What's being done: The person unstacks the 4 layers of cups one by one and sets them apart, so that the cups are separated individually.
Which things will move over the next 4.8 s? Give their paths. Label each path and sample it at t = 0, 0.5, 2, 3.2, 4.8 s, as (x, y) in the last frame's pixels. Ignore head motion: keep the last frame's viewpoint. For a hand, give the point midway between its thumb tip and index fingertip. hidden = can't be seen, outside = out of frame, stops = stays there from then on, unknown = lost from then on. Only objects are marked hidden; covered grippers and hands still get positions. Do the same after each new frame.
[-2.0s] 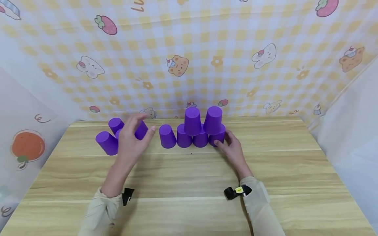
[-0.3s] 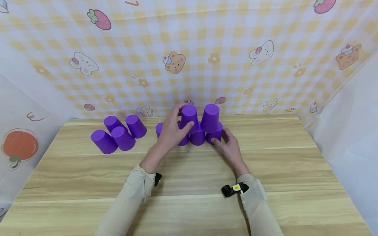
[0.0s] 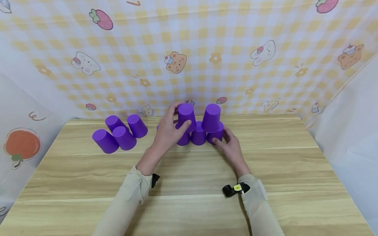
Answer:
purple cup: (187, 117) (166, 118) (111, 142) (113, 152) (111, 154)
left hand: (185, 112) (162, 113) (104, 139) (105, 150) (151, 126)

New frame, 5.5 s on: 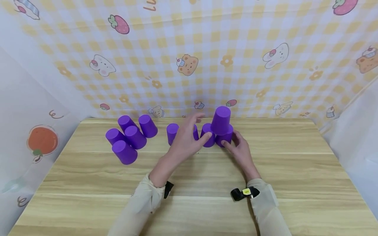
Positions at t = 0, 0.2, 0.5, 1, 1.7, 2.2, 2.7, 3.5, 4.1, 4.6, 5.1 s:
purple cup: (221, 121) (221, 121) (221, 121) (221, 119) (208, 118) (171, 123) (148, 130) (141, 141) (143, 146) (144, 150) (144, 150)
left hand: (206, 124) (211, 120) (216, 117) (221, 114) (206, 113) (166, 119) (142, 127) (134, 137) (135, 144) stops

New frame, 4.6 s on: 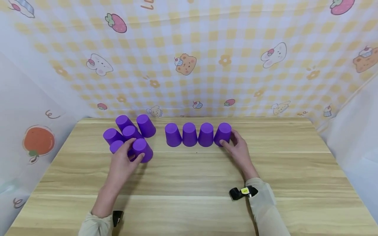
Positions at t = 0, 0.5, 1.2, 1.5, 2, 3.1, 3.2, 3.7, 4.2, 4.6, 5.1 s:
left hand: (135, 148) (134, 146) (134, 141) (142, 139) (160, 138) (169, 133) (169, 132) (170, 132) (169, 131) (169, 131) (165, 131)

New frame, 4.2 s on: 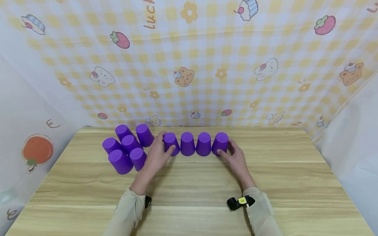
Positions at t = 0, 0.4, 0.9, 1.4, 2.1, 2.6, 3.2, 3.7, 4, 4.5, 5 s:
purple cup: (171, 144) (171, 144) (167, 143) (159, 142) (144, 140) (147, 141) (150, 146) stops
left hand: (167, 139) (168, 140) (163, 139) (155, 138) (137, 138) (141, 137) (143, 142) (144, 142) (143, 138) (161, 133) (185, 137)

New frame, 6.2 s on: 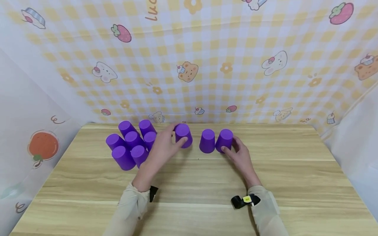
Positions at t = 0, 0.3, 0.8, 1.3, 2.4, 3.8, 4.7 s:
purple cup: (184, 136) (162, 128) (106, 121) (86, 139) (104, 158) stops
left hand: (180, 130) (157, 124) (97, 115) (74, 133) (95, 154) (163, 148) (203, 138)

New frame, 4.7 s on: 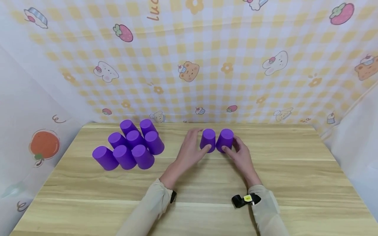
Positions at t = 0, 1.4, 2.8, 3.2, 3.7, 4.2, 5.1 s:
purple cup: (208, 140) (191, 130) (165, 130) stops
left hand: (204, 137) (190, 125) (162, 126) (161, 124) (161, 120) (167, 135) (150, 188)

